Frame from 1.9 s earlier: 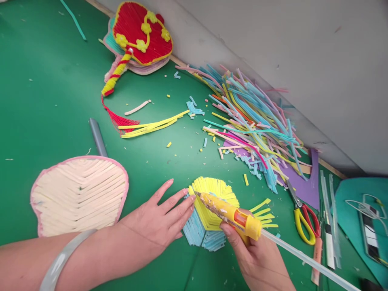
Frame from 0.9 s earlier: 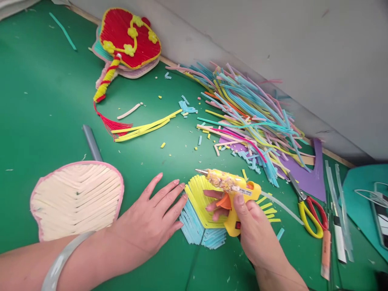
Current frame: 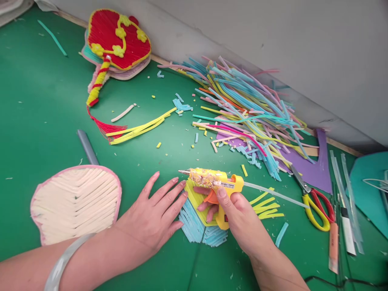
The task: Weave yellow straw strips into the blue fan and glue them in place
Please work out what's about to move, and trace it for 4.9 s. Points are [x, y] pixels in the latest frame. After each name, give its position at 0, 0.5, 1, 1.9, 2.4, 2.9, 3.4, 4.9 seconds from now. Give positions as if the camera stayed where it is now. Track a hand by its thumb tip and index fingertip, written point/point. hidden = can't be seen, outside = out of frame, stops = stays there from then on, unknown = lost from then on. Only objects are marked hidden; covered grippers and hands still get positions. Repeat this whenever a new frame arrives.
yellow hot glue gun: [217, 186] [218, 186] [216, 186] [217, 186] [228, 187] [238, 190] [235, 191] [234, 190]
right hand: [216, 185]/[196, 196] [217, 185]/[197, 197] [217, 186]/[196, 197] [215, 186]/[197, 198] [222, 191]/[206, 197] [227, 191]/[210, 198] stops

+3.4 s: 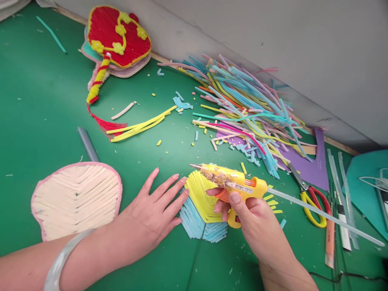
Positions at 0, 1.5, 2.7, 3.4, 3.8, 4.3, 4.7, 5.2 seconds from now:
yellow hot glue gun: [235, 186] [234, 186] [242, 184] [281, 183] [327, 212] [306, 214] stops
right hand: [226, 188]/[209, 197] [225, 189]/[208, 195] [231, 187]/[214, 195] [274, 185]/[248, 189] [341, 208]/[312, 219] unknown

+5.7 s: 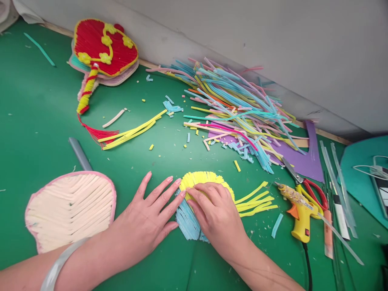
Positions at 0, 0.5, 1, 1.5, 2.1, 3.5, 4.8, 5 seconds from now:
right hand: [192, 198]/[186, 191] [192, 198]/[186, 192] [192, 199]/[187, 194] [198, 206]/[193, 195] [183, 222]/[186, 195] [181, 221]/[184, 194] [189, 215]/[189, 194] [189, 216]/[188, 195]

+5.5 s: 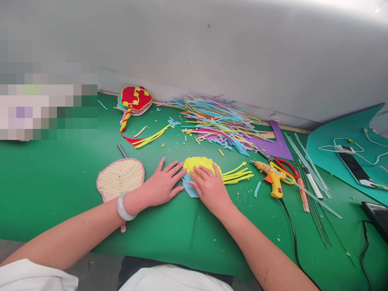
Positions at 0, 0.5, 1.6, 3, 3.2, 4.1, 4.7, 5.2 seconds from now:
yellow hot glue gun: [273, 175] [273, 175] [273, 175] hidden [291, 173] [228, 175] [210, 177] [206, 180]
right hand: [191, 181]/[188, 173] [216, 166]/[219, 171] [223, 163]/[217, 166] unknown

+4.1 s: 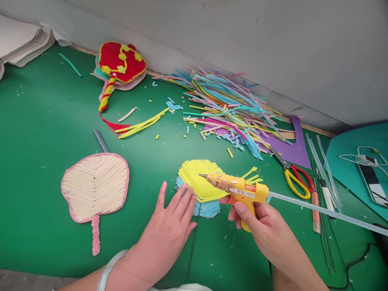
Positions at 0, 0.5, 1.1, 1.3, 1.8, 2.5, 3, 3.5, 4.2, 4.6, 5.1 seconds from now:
yellow hot glue gun: [239, 191] [212, 187] [205, 189] [205, 189] [207, 193] [210, 199] [213, 203] [217, 208] [223, 217] [227, 220] [231, 224]
long yellow straw strip: hidden [243, 197] [236, 195] [236, 196] [236, 196] [234, 196] [234, 197] [232, 199] stops
right hand: [233, 200]/[224, 199] [207, 197]/[202, 196] [200, 199]/[195, 188] [201, 200]/[196, 189] [203, 205]/[199, 192] [205, 211]/[201, 197] [209, 215]/[206, 201] [213, 221]/[210, 207] [220, 230]/[218, 215] [222, 235]/[221, 218] [226, 237]/[225, 222]

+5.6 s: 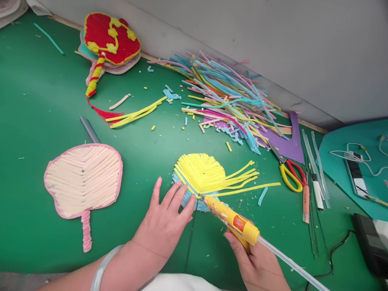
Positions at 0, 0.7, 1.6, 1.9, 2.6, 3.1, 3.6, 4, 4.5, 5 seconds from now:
yellow hot glue gun: [233, 220] [236, 220] [248, 219] [251, 218] [286, 220] [305, 207] [300, 200] [295, 200] [311, 215] [311, 215]
long yellow straw strip: [227, 193] [217, 195] [215, 194] [216, 194] [223, 193] [219, 193] [219, 193] [219, 192] [220, 193] [223, 192]
left hand: [190, 210]/[194, 198] [189, 209]/[193, 199] [191, 209]/[194, 200] [190, 209]/[194, 199] [190, 209]/[194, 199] [191, 216]/[198, 205] [202, 227]/[202, 207] stops
right hand: [228, 232]/[224, 218] [232, 231]/[226, 219] [242, 229]/[240, 226] [244, 228]/[242, 226] [274, 228]/[259, 222] [302, 207]/[290, 206] [295, 198]/[289, 208] [293, 201]/[287, 209] [222, 206]/[217, 203] [204, 199]/[201, 201]

